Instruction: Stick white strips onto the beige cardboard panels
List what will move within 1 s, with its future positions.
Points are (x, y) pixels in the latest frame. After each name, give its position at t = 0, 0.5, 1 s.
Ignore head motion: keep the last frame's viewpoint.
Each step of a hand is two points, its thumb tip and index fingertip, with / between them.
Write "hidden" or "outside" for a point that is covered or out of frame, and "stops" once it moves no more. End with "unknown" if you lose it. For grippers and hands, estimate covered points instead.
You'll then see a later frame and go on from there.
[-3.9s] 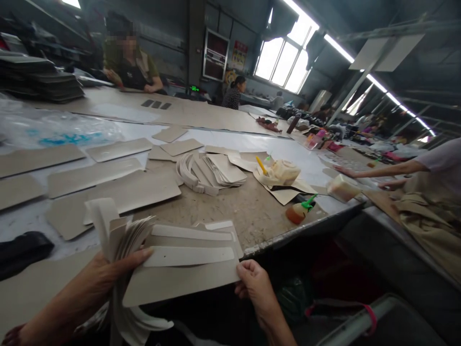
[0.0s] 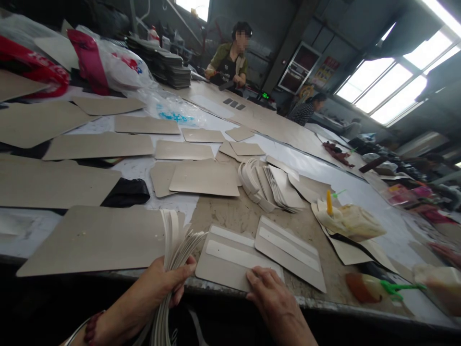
bundle of white strips: (170, 274) (182, 272) (177, 258)
beige panel with two white strips: (236, 262) (247, 264) (240, 260)
left hand: (197, 259)/(194, 268) (206, 270)/(203, 262) (205, 263)/(196, 252)
right hand: (257, 291)/(247, 276) (219, 257)/(214, 258) (216, 299)/(224, 268)

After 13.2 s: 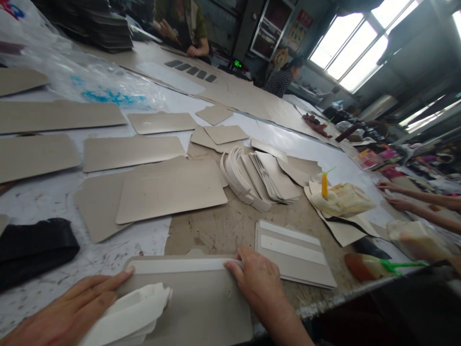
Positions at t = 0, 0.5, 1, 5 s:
narrow white strip: (180, 265) (184, 265) (189, 266) (190, 268)
right hand: (233, 262)/(236, 266) (261, 271)/(252, 258) (258, 281)/(239, 263) (240, 181)/(244, 185)

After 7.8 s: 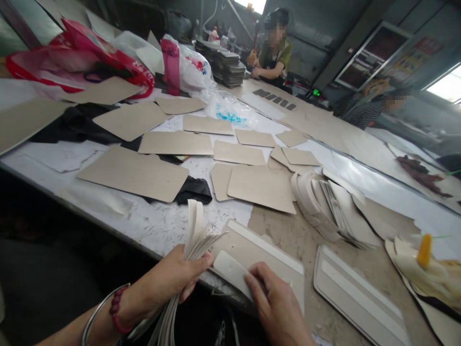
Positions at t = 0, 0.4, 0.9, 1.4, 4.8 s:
bundle of white strips: (186, 266) (194, 289) (196, 287) (199, 287) (212, 279)
wide white strip with holes: (245, 281) (250, 263) (250, 260) (249, 259) (262, 260)
left hand: (216, 257)/(202, 278) (208, 278)/(222, 280) (207, 276)/(225, 272) (210, 273)/(225, 275) (215, 270)/(228, 262)
right hand: (245, 274)/(247, 288) (250, 252)/(250, 260) (250, 252)/(250, 258) (250, 251)/(250, 257) (301, 262)/(308, 246)

